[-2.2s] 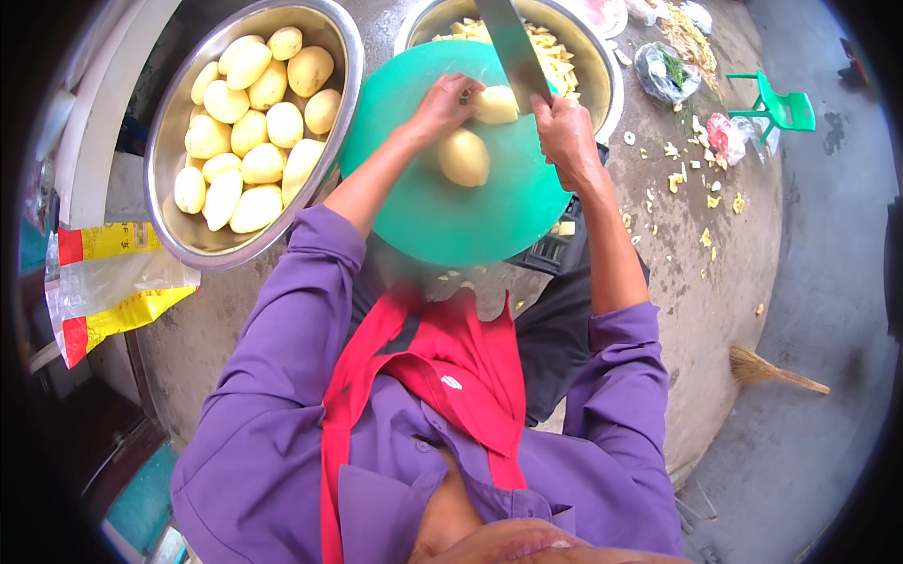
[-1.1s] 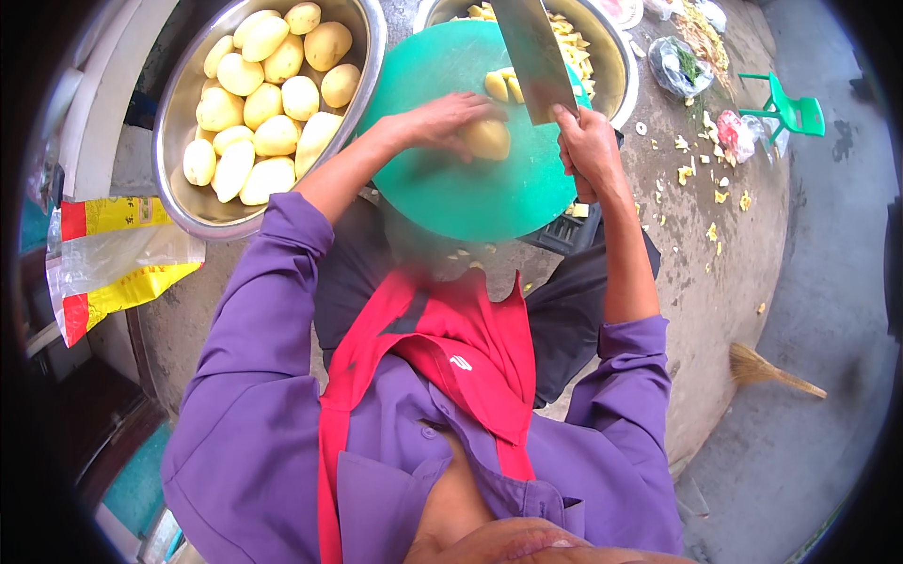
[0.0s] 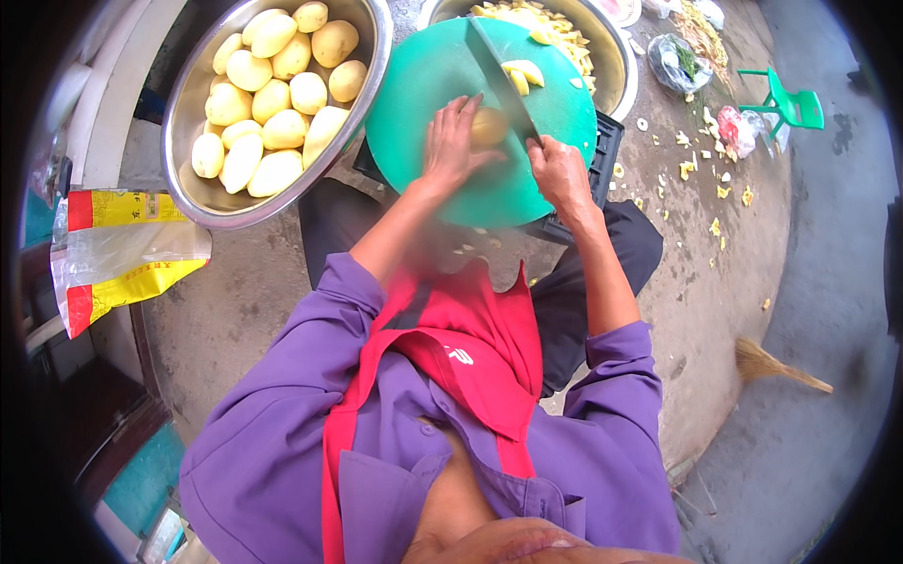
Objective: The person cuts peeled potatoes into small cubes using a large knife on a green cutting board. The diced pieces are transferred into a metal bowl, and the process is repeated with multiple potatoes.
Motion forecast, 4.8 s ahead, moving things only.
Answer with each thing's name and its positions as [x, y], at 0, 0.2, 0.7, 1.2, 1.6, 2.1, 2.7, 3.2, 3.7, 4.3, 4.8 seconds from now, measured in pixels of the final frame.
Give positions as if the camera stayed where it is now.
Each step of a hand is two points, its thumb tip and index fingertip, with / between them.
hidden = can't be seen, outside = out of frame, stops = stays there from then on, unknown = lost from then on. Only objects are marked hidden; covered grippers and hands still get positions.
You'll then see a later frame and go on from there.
large steel cleaver: [502, 82] [496, 74] [485, 73] [482, 62] [478, 67] [464, 85] [459, 86] [489, 69] [612, 65] [514, 154] [537, 22]
peeled potato half: [487, 127] [485, 126] [478, 129] [473, 130] [468, 132] [467, 135] [458, 140] [465, 133] [526, 59] hidden hidden
left hand: [497, 151]/[481, 98] [484, 147]/[473, 102] [472, 146]/[463, 117] [466, 146]/[458, 122] [463, 145]/[456, 123] [464, 147]/[457, 128] [446, 151]/[439, 136] [468, 184]/[419, 116] [527, 78]/[507, 27] outside [293, 110]/[274, 97]
right hand: [534, 141]/[534, 148] [525, 134]/[531, 140] [517, 126]/[522, 147] [514, 114]/[522, 142] [511, 121]/[518, 147] [495, 144]/[504, 167] [489, 142]/[496, 168] [514, 134]/[514, 158] [606, 112]/[599, 128] [578, 174]/[590, 188] [576, 72]/[576, 86]

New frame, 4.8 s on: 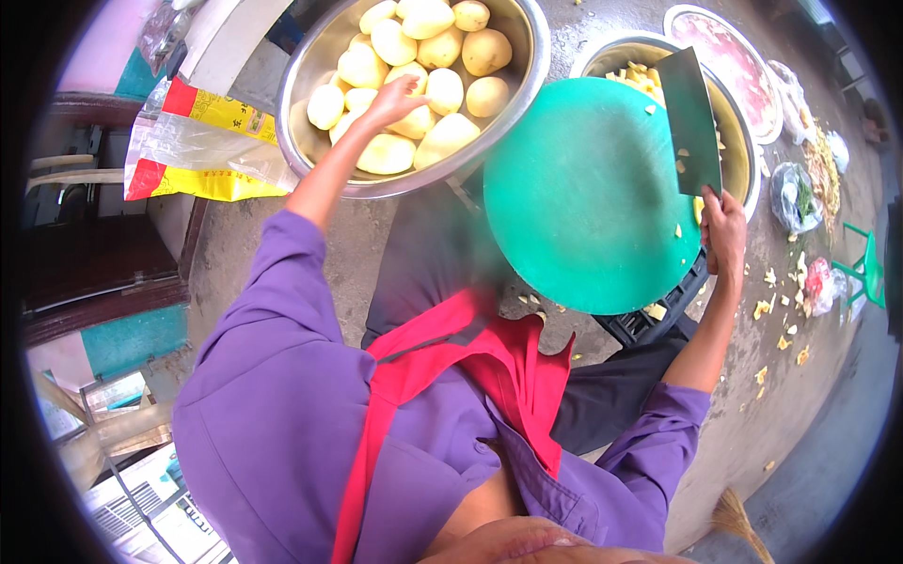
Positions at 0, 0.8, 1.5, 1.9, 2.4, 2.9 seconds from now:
large steel cleaver: [690, 121] [644, 155] [669, 192] [673, 184] [720, 202] [619, 162]
whole peeled potato: [443, 90] [464, 82] [601, 197] [603, 197] [663, 154] [600, 180]
left hand: [429, 100]/[415, 78] [448, 66]/[470, 66] [610, 195]/[588, 156] [602, 196]/[590, 161] [653, 173]/[639, 111] [596, 191]/[577, 151]
right hand: [706, 188]/[701, 201] [656, 226]/[654, 242] [650, 264]/[641, 273] [644, 270]/[637, 275] [678, 292]/[675, 289] [608, 235]/[606, 245]

